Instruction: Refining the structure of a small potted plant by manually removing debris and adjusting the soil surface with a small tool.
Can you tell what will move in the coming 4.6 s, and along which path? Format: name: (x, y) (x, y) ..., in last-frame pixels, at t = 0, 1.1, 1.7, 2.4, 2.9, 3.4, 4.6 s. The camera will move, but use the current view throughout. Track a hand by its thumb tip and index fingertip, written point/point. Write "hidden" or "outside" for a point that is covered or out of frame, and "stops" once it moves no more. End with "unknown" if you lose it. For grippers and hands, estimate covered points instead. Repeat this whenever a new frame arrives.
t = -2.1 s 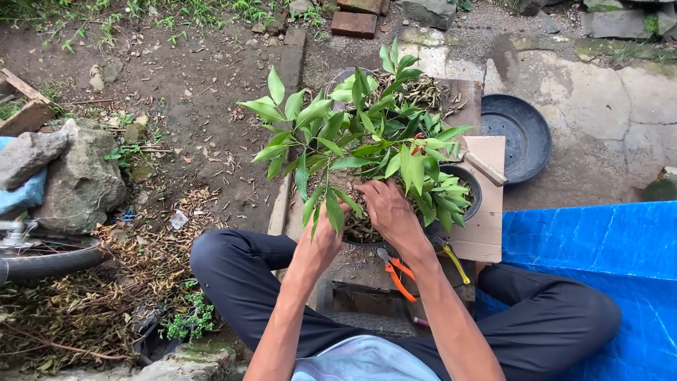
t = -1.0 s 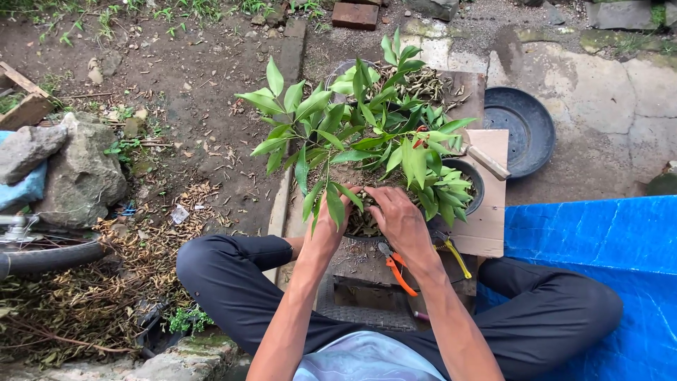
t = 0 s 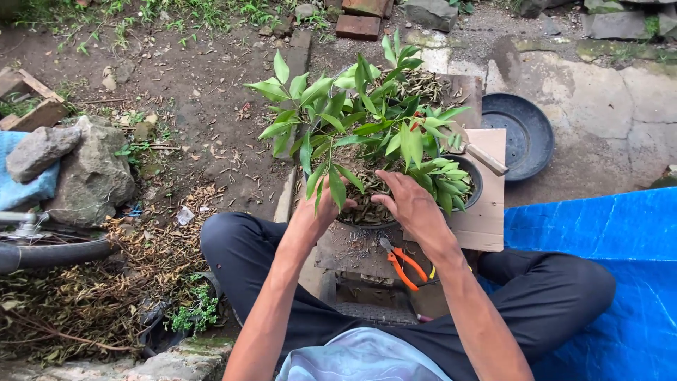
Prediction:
pile of dry leaf debris: (366, 207) (367, 207) (368, 198) (372, 200) (383, 196) (383, 196) (379, 202)
left hand: (356, 208)/(355, 178) (365, 207)/(375, 174) (362, 193)/(363, 174) (362, 185)/(365, 175) (364, 192)/(366, 178) (376, 191)/(376, 168) (382, 197)/(381, 175)
right hand: (378, 200)/(379, 174) (373, 206)/(374, 181) (378, 195)/(374, 184) (390, 191)/(384, 184) (420, 182)/(406, 179) (477, 172)/(476, 164) (413, 195)/(402, 191)

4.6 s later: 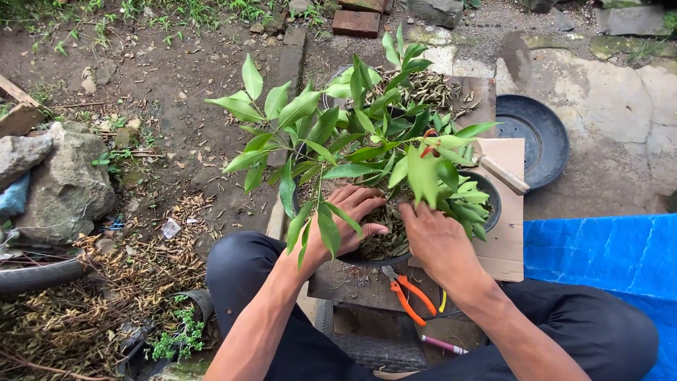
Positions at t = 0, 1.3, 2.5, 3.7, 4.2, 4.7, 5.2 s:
pile of dry leaf debris: (383, 235) (377, 234) (375, 237) (394, 228) (408, 226) (404, 226) (393, 230)
left hand: (386, 230)/(384, 202) (375, 239)/(376, 210) (369, 230)/(370, 213) (384, 239)/(379, 206) (410, 245)/(403, 208) (392, 239)/(389, 228) (380, 231)/(380, 221)
right hand: (424, 226)/(410, 219) (395, 235)/(390, 215) (390, 226)/(380, 214) (501, 175)/(497, 168) (486, 182)/(487, 172) (440, 215)/(422, 197) (413, 211)/(411, 206)

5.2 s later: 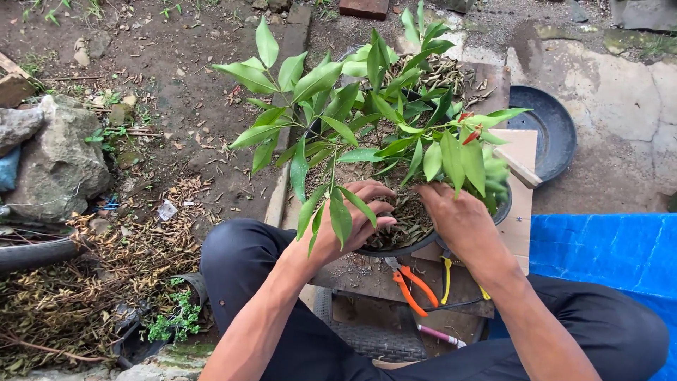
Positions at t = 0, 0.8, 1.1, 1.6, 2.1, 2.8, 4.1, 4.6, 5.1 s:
pile of dry leaf debris: (404, 220) (388, 223) (382, 220) (378, 219) (378, 220) (380, 216) (380, 216) (377, 220) (381, 226)
left hand: (393, 221)/(391, 210) (388, 216)/(387, 187) (362, 233)/(359, 190) (365, 252)/(369, 194) (371, 227)/(376, 195) (363, 244)/(370, 195) (360, 237)/(363, 193) (363, 237)/(365, 195) (377, 242)/(377, 197)
right hand: (424, 201)/(422, 195) (411, 208)/(384, 190) (386, 241)/(385, 202) (384, 235)/(382, 193) (394, 228)/(381, 193) (399, 232)/(390, 198) (400, 216)/(397, 202) (388, 219)/(384, 204) (388, 218)/(386, 204)

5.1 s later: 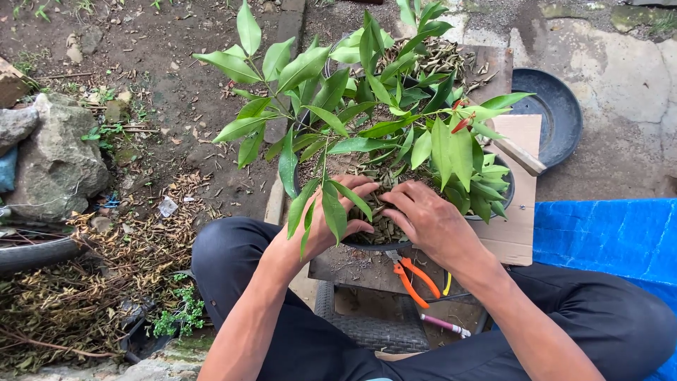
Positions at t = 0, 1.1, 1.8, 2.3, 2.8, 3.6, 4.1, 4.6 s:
pile of dry leaf debris: (378, 220) (373, 218) (378, 218) (392, 213) (392, 213) (384, 220) (385, 217) (378, 218)
left hand: (374, 237)/(372, 191) (358, 208)/(372, 193) (370, 220)/(366, 208) (365, 210)/(367, 192) (379, 215)/(375, 176) (378, 225)/(376, 190) (372, 237)/(371, 199) (365, 219)/(369, 195)
right hand: (385, 212)/(382, 198) (385, 215)/(384, 202) (395, 209)/(391, 198) (480, 197)/(475, 179) (508, 184)/(509, 176) (406, 211)/(380, 194) (396, 226)/(396, 196) (391, 211)/(385, 189)

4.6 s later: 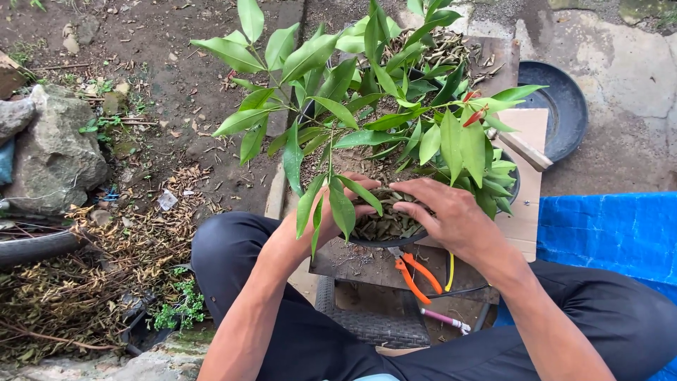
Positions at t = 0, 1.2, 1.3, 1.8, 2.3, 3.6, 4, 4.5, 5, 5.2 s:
pile of dry leaf debris: (383, 214) (375, 212) (372, 212) (380, 209) (378, 215) (384, 214) (400, 213) stops
left hand: (369, 215)/(374, 190) (364, 222)/(335, 201) (363, 225)/(339, 200) (345, 231)/(343, 188) (372, 227)/(376, 191) (373, 211)/(378, 195) (384, 223)/(386, 183) (371, 204)/(377, 172) (386, 213)/(382, 176) (391, 217)/(386, 181)
right hand: (396, 206)/(389, 184) (385, 227)/(381, 201) (386, 221)/(379, 201) (396, 220)/(390, 186) (392, 213)/(383, 190) (401, 207)/(393, 195) (424, 197)/(413, 191) (538, 160)/(534, 149) (491, 212)/(476, 206) (429, 206)/(405, 183)

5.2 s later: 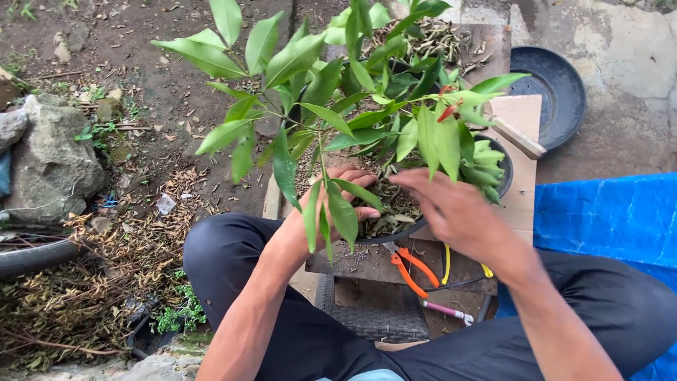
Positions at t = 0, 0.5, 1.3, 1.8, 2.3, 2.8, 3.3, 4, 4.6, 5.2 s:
pile of dry leaf debris: (390, 207) (380, 211) (377, 213) (371, 211) (370, 212) (377, 213) stops
left hand: (378, 214)/(373, 177) (367, 214)/(369, 192) (368, 220)/(364, 188) (351, 201)/(357, 181) (352, 204)/(358, 184) (349, 206)/(366, 181) (356, 207)/(364, 179) (345, 206)/(355, 171) (345, 200)/(360, 173) (321, 205)/(358, 189)
right hand: (415, 201)/(389, 179) (403, 190)/(368, 170) (382, 190)/(374, 175) (384, 196)/(376, 178) (381, 201)/(376, 182) (388, 199)/(379, 189) (398, 189)/(387, 181) (449, 179)/(435, 166) (508, 159)/(501, 152) (501, 168)/(483, 148)

